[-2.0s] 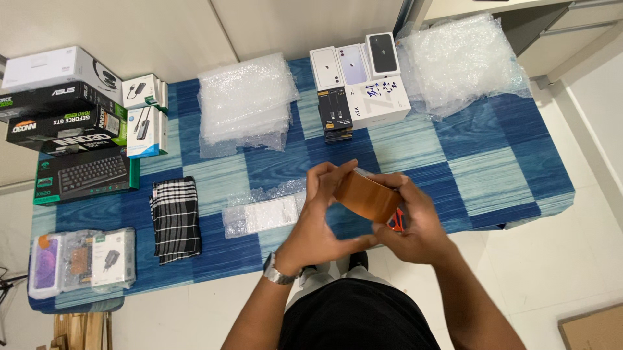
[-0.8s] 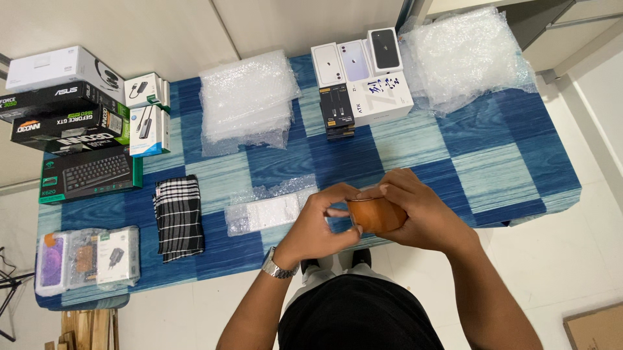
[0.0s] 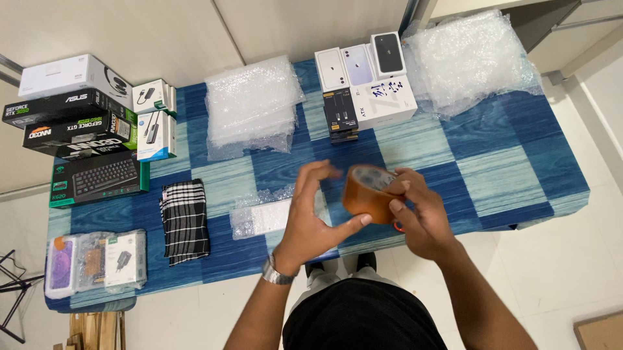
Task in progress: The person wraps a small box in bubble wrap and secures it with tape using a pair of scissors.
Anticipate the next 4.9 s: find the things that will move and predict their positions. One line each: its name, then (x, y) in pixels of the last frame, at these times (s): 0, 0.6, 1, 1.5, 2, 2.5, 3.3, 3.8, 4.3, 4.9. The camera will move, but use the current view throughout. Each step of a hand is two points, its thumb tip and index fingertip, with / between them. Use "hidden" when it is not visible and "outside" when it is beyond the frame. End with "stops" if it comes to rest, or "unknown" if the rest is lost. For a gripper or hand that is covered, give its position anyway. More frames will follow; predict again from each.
brown packing tape roll: (371, 193) (380, 219) (377, 218) (374, 220) (373, 220) (373, 220) (373, 219) (373, 219) (374, 212) (374, 213)
left hand: (367, 214)/(335, 187) (378, 245)/(378, 220) (372, 244)/(369, 225) (371, 244)/(371, 228) (364, 240)/(370, 230) (365, 240)/(369, 231) (361, 234)/(364, 232) (357, 224)/(370, 222) (358, 207)/(371, 209) (357, 211)/(372, 207)
right hand: (394, 197)/(383, 197) (382, 201)/(381, 213) (378, 200)/(379, 209) (373, 202)/(375, 211) (373, 202)/(372, 211) (371, 204)/(371, 211) (371, 203)/(371, 209) (368, 201)/(369, 208) (369, 193)/(370, 201) (370, 191)/(370, 200)

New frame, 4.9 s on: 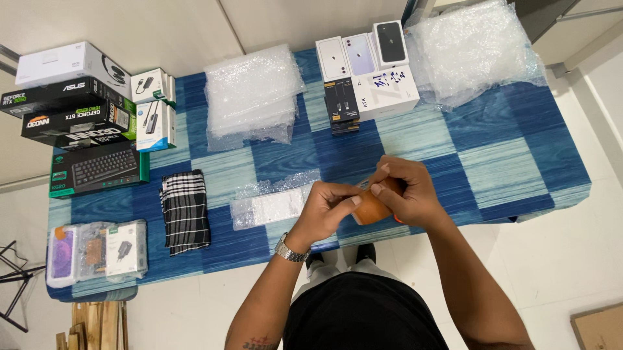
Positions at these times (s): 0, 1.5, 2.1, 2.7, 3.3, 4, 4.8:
brown packing tape roll: (375, 202) (374, 210) (373, 208) (373, 203) (373, 200) (380, 183) (379, 177)
left hand: (358, 201)/(373, 196) (357, 214)/(369, 200) (360, 214)/(372, 200) (362, 213)/(374, 190) (366, 213)/(374, 189) (362, 201)/(359, 171) (357, 193)/(355, 165)
right hand: (372, 180)/(371, 189) (365, 190)/(361, 196) (365, 191)/(365, 194) (368, 183)/(364, 187) (370, 182)/(366, 187) (379, 167)/(376, 168) (383, 162)/(380, 165)

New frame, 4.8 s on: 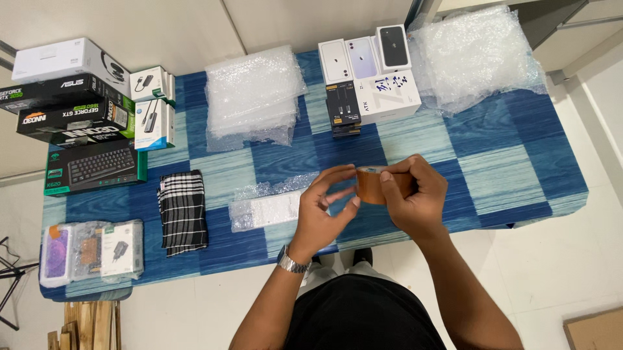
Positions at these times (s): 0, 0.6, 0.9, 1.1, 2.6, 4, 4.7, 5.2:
left hand: (359, 200)/(358, 172) (364, 199)/(369, 191) (366, 199)/(363, 191) (366, 198)/(361, 191) (362, 194)/(363, 188) (365, 187)/(363, 176) (356, 180)/(360, 179) (362, 181)/(364, 178)
right hand: (386, 170)/(383, 172) (392, 173)/(395, 177) (390, 173)/(394, 177) (394, 172)/(394, 177) (394, 169)/(395, 174) (401, 165)/(398, 170) stops

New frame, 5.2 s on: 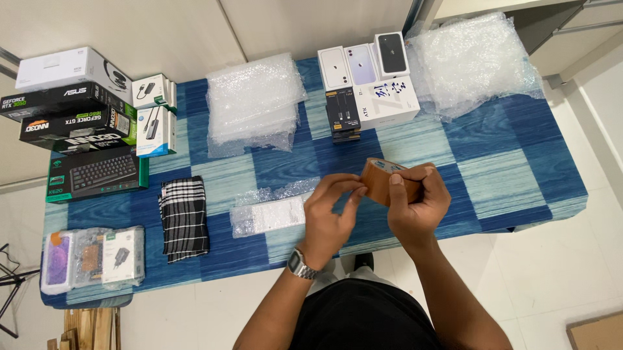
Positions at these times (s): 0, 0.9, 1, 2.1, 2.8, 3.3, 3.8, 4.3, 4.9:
brown packing tape roll: (388, 182) (387, 185) (386, 186) (388, 187) (376, 185) (374, 185) (371, 191) (358, 193) (354, 193)
left hand: (363, 187)/(364, 184) (359, 184)/(362, 181) (355, 182)/(359, 181) (360, 176)/(363, 171) (351, 167)/(352, 168) (359, 175)/(354, 170) (339, 167)/(342, 171) (353, 182)/(352, 184) (359, 193)/(347, 188)
right hand: (400, 171)/(396, 177) (400, 177)/(397, 184) (399, 180)/(397, 187) (404, 186)/(399, 192) (380, 182)/(381, 200) (377, 181)/(380, 200) (385, 186)/(385, 205) (351, 201)/(361, 181) (363, 192)/(361, 189)

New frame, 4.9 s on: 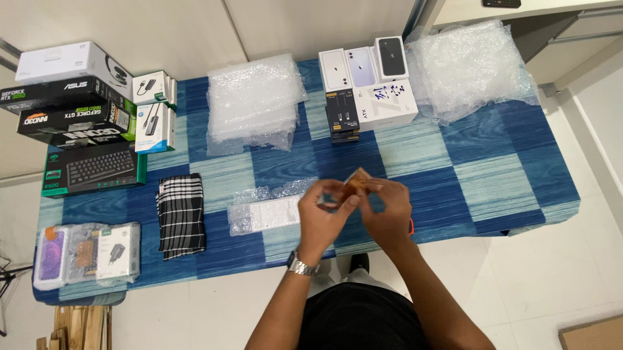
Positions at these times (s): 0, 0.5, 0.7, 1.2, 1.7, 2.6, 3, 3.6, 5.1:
brown packing tape roll: (352, 192) (356, 211) (360, 213) (364, 218) (362, 215) (366, 219) (367, 219) (370, 234) (353, 230)
left hand: (358, 192)/(346, 186) (364, 241)/(370, 185) (370, 243)/(369, 188) (368, 246)/(369, 195) (369, 237)/(368, 193) (366, 247)/(371, 195) (374, 244)/(374, 190) (378, 257)/(386, 202) (353, 256)/(361, 187)
right hand: (361, 192)/(360, 188) (375, 187)/(364, 190) (374, 192)/(370, 191) (375, 186)/(374, 179) (371, 186)/(370, 186) (378, 184)/(377, 182) (380, 182)/(378, 179) (402, 167)/(406, 141) (412, 248)/(388, 216)

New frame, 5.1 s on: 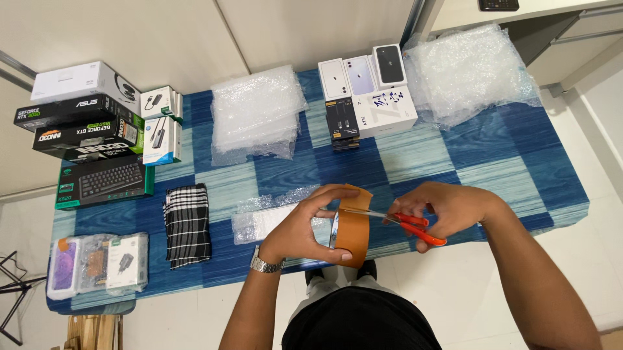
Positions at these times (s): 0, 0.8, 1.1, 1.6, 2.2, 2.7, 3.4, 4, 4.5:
brown packing tape roll: (350, 236) (346, 239) (347, 239) (355, 224) (358, 220) (359, 217) stops
orange-handled scissors: (401, 221) (399, 218) (402, 219) (407, 200) (393, 215) stops
cut piece of brown tape: hidden hidden (353, 195) (359, 178) (370, 187) (376, 192) (361, 203) (304, 229) (292, 249)
bubble wrap around a small white box: (270, 216) (270, 216) (270, 216) (270, 216) (270, 216) (270, 216) (270, 216) (279, 213) (288, 218)
left hand: (351, 262)/(358, 193) (345, 265)/(353, 197) (348, 261)/(355, 195) (369, 247)/(366, 180) (374, 228)/(371, 189) (385, 217)/(375, 191) (360, 217)/(354, 198) (265, 203)/(267, 194) (274, 207)/(274, 206)
right hand: (410, 253)/(387, 222) (410, 247)/(390, 217) (413, 245)/(397, 215) (417, 221)/(410, 205) (394, 230)/(402, 223) (388, 210)/(390, 201) (367, 202)/(370, 194) (299, 222)/(303, 215) (288, 240)/(291, 224)

